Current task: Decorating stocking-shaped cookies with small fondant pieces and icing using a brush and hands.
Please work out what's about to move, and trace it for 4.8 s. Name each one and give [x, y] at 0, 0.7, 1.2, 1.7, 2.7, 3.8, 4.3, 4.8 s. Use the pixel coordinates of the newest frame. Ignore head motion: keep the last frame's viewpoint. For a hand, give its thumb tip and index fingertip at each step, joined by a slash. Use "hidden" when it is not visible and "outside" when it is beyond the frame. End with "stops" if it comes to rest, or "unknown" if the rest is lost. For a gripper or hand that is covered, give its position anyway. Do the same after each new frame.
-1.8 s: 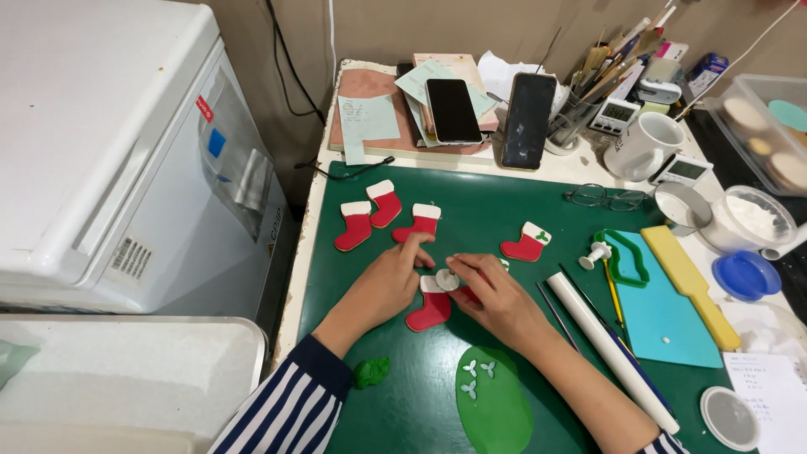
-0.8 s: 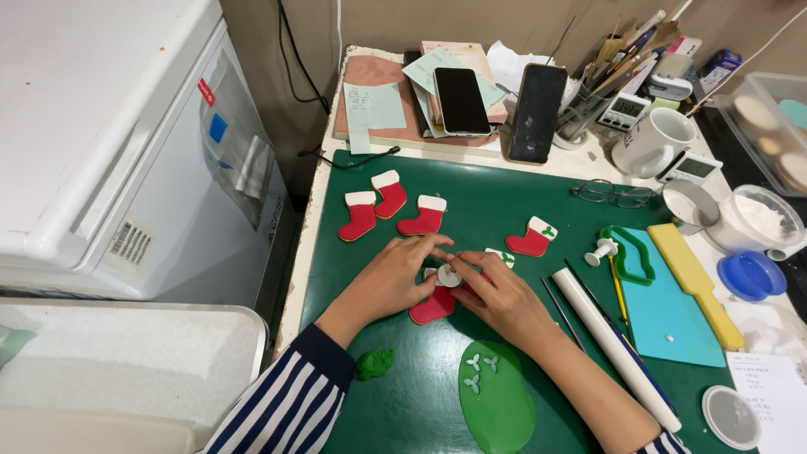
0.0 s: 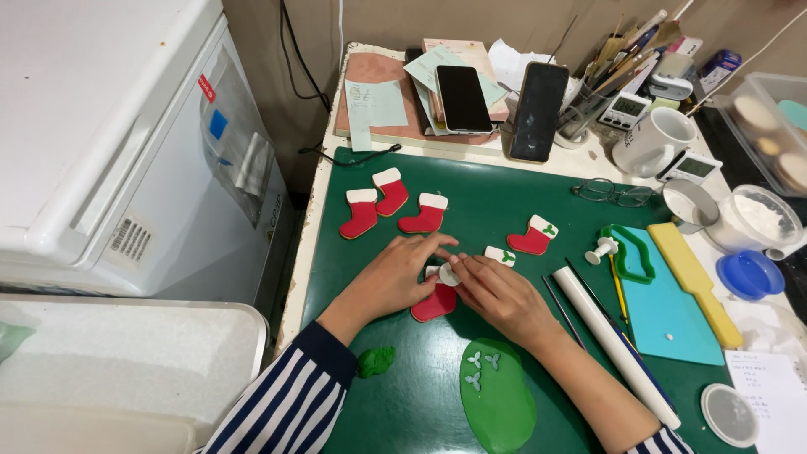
white plunger cutter: [449, 272] [448, 271] [448, 271] [450, 271] [452, 273] [487, 248] [505, 244] [524, 235]
left hand: [432, 280]/[455, 242] [433, 278]/[455, 242] [432, 279]/[455, 242] [433, 279]/[456, 243] [438, 286]/[456, 248] [421, 270]/[449, 279] [414, 271]/[447, 278] [432, 284]/[458, 264]
right hand: [456, 280]/[452, 264] [455, 278]/[452, 261] [455, 278]/[451, 260] [456, 278]/[452, 261] [462, 282]/[455, 265] [490, 257]/[500, 227] [505, 255]/[517, 225] [526, 246]/[544, 215]

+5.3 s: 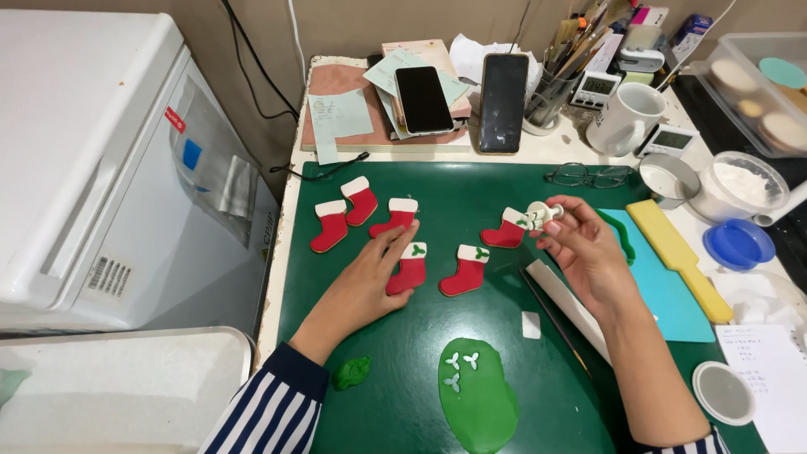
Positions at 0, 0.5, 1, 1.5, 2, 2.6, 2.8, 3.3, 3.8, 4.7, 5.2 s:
white plunger cutter: [542, 216] [485, 267] [449, 288] [446, 284] [448, 285] [445, 281] [447, 281] [446, 281] [446, 282] [441, 283] [439, 287]
red stocking cookie: [409, 271] [428, 261] [421, 249] stops
left hand: [407, 297]/[421, 227] [446, 291]/[452, 243] [455, 304]/[456, 270] [449, 300]/[432, 278] [451, 300]/[429, 286] [450, 297]/[427, 283] [451, 298]/[429, 286] [448, 298]/[429, 286] [450, 299]/[430, 289] [447, 297]/[426, 295] [449, 302]/[427, 300]
right hand: [549, 226]/[549, 204] [491, 274]/[484, 261] [453, 293]/[455, 277] [453, 291]/[453, 275] [452, 291]/[453, 275] [447, 294]/[454, 282] [448, 294]/[452, 282] [451, 293]/[453, 285] [453, 292]/[452, 286] [454, 283]/[447, 286] [453, 284]/[442, 274]

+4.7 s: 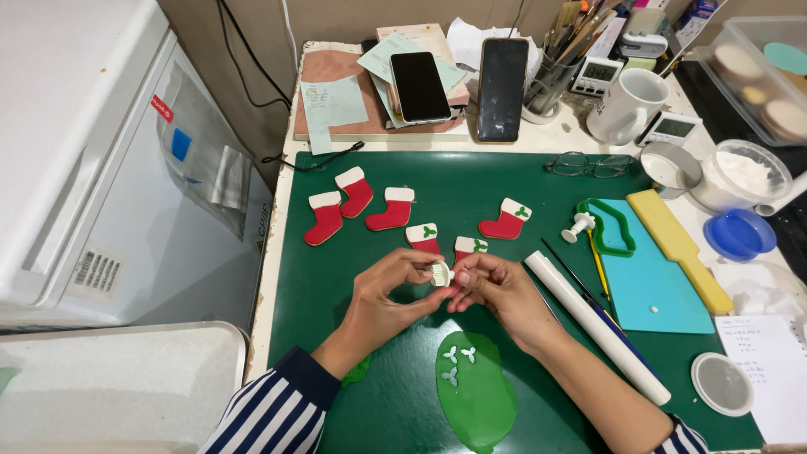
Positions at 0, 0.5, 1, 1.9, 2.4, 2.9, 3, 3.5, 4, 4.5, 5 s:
white plunger cutter: [443, 274] [441, 278] [440, 281] [464, 269] [484, 365] [480, 369] [481, 369] [479, 369] [482, 372] stops
left hand: [449, 289]/[428, 286] [452, 293]/[429, 291] [448, 295]/[425, 296] [450, 299]/[445, 267] [444, 285]/[447, 263] [443, 283]/[449, 265] [443, 283]/[450, 265] [434, 284]/[456, 270] [431, 284]/[452, 277] [481, 351]/[500, 308] [493, 372]/[514, 328]
right hand: [456, 273]/[448, 277] [455, 275]/[443, 265] [459, 276]/[441, 275] [461, 300]/[468, 253] [492, 387]/[482, 356] [490, 392]/[474, 365] [489, 395]/[472, 361] [472, 392]/[471, 357] [478, 378]/[470, 371] [488, 377]/[479, 376] [478, 380]/[479, 383]

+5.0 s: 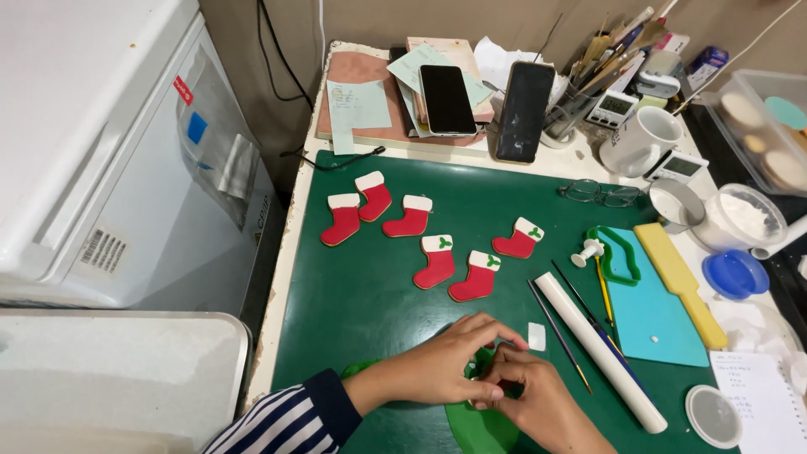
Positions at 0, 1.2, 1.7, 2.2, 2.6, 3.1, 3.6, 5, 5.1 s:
white plunger cutter: [479, 396] [482, 397] [479, 392] [517, 378] [539, 373] [528, 390] [506, 351] [472, 316] [472, 316]
red stocking cookie: [342, 219] [342, 219] [342, 219] [341, 229] [387, 318] [446, 350] [438, 354] stops
thin purple paintbrush: [560, 335] [560, 335] [560, 335] [560, 335] [560, 335] [560, 335] [560, 335] [591, 311] [591, 307]
left hand: [500, 394]/[521, 351] [503, 392]/[517, 352] [385, 248]/[387, 219] [348, 247]/[323, 210] [390, 332]/[376, 275] [463, 402]/[459, 333] [505, 365]/[512, 346] [467, 318]/[475, 313] [469, 319]/[476, 314]
right hand: [476, 399]/[477, 402] [483, 398]/[484, 407] [477, 400]/[470, 399] [519, 381]/[519, 374] [551, 379]/[545, 355] [536, 396]/[526, 367] [542, 355]/[537, 342] [541, 309]/[532, 311] [542, 306]/[533, 306]

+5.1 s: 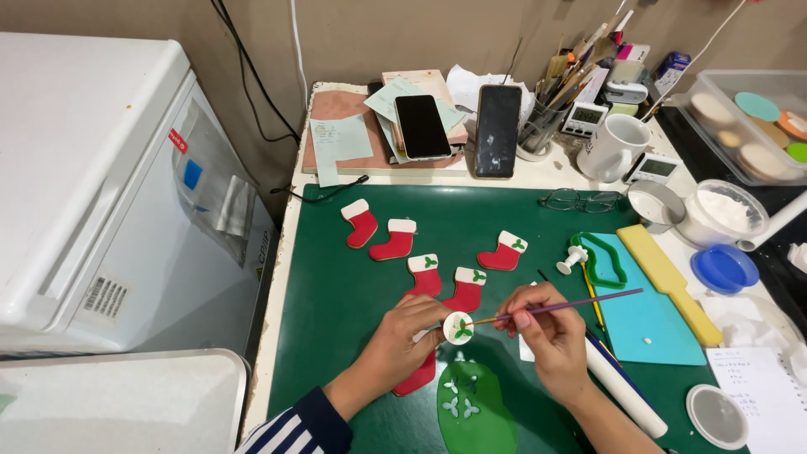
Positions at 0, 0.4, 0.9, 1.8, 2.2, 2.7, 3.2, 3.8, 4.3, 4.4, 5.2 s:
white plunger cutter: [456, 328] [455, 329] [451, 324] [449, 329] [450, 335] [442, 328] [438, 332] [433, 335] stops
thin purple paintbrush: [555, 308] [553, 306] [534, 297] [502, 310] stops
left hand: [454, 332]/[460, 326] [453, 331]/[460, 328] [447, 327]/[453, 322] [452, 326]/[459, 319] [451, 328]/[462, 326] [436, 314]/[443, 300] [441, 331]/[435, 323] [421, 335]/[437, 324] [421, 337]/[433, 316] [418, 335]/[430, 318] [416, 334]/[430, 330]
right hand: [518, 312]/[511, 313] [519, 311]/[512, 316] [529, 296]/[525, 309] [458, 340]/[449, 306] [457, 349]/[458, 313] [447, 346]/[444, 307] [448, 346]/[440, 311] [448, 348]/[436, 322] stops

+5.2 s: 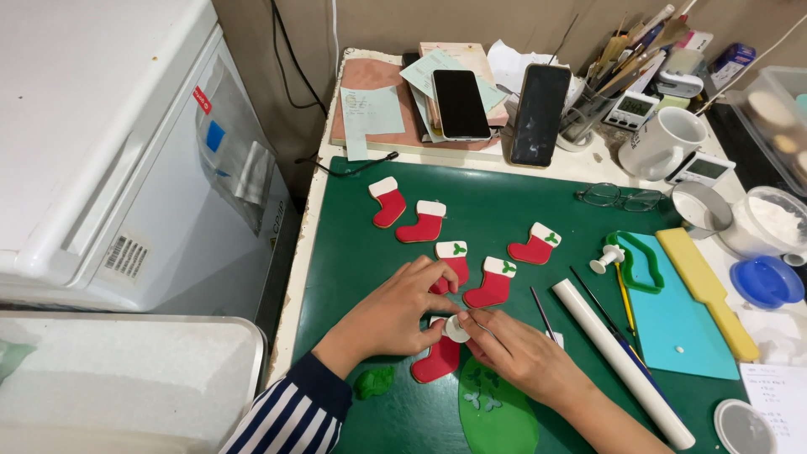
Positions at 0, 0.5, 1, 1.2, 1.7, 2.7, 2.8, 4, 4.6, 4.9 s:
white plunger cutter: [458, 327] [459, 326] [459, 326] [459, 324] [487, 306] hidden hidden [504, 318] hidden hidden
red stocking cookie: [454, 262] [454, 262] [454, 262] [454, 262] [454, 262] [454, 262] [454, 262] [454, 262] [454, 262] [458, 235]
red stocking cookie: [438, 357] [438, 357] [438, 357] [438, 357] [438, 357] [438, 357] [438, 357] [438, 357] [438, 352] [436, 279]
left hand: [443, 323]/[457, 320] [445, 324]/[455, 320] [446, 329]/[451, 321] [447, 330]/[453, 319] [447, 328]/[452, 319] [423, 306]/[450, 327] [424, 305]/[449, 329] [409, 257]/[423, 230] [410, 246]/[405, 233] [414, 249]/[403, 235]
right hand: [475, 339]/[461, 315] [470, 339]/[461, 313] [470, 343]/[463, 319] [471, 342]/[466, 318] [495, 323]/[496, 286] [472, 339]/[483, 325] [467, 336]/[480, 325] [740, 283]/[656, 208] [437, 381]/[437, 320] [451, 304]/[462, 270]

